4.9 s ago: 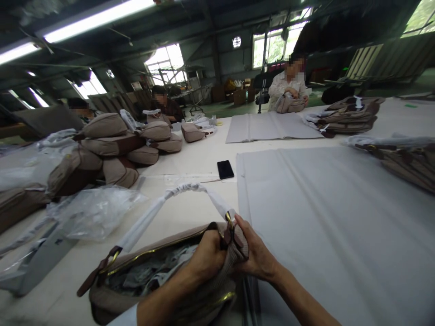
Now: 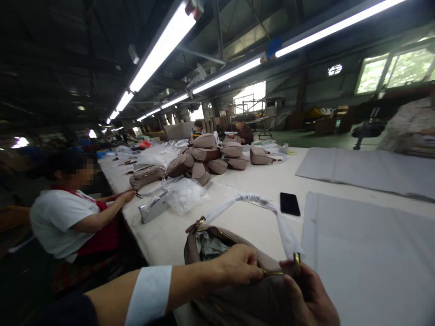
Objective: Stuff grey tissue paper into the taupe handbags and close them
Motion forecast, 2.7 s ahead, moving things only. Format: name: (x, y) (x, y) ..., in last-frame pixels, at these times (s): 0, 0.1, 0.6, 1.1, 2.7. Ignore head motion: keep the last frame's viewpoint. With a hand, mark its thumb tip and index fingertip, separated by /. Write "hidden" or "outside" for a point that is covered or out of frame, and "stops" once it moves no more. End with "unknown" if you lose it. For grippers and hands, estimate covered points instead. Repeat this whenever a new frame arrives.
taupe handbag with wrapped handle: (241, 281) (236, 285) (238, 279) (234, 262) (249, 255)
left hand: (263, 277)/(255, 273) (252, 272)/(245, 270) (224, 248)/(223, 253) (199, 207)/(201, 209) (182, 244)/(187, 229)
right hand: (288, 280)/(291, 267) (282, 275)/(286, 265) (269, 272)/(275, 276) (270, 260)/(272, 261) (265, 266)/(260, 243)

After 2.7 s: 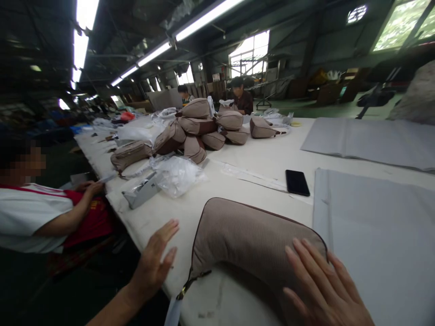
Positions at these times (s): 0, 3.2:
taupe handbag with wrapped handle: (258, 249) (252, 153)
left hand: (173, 249)/(179, 229) (292, 193)/(286, 188)

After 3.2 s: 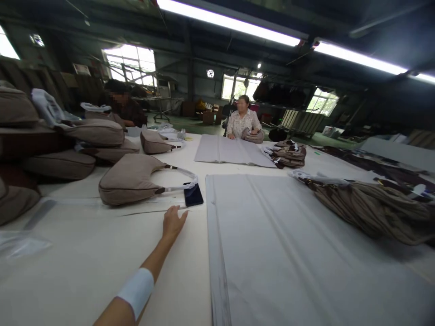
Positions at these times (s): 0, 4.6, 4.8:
left hand: (185, 210)/(181, 206) outside outside

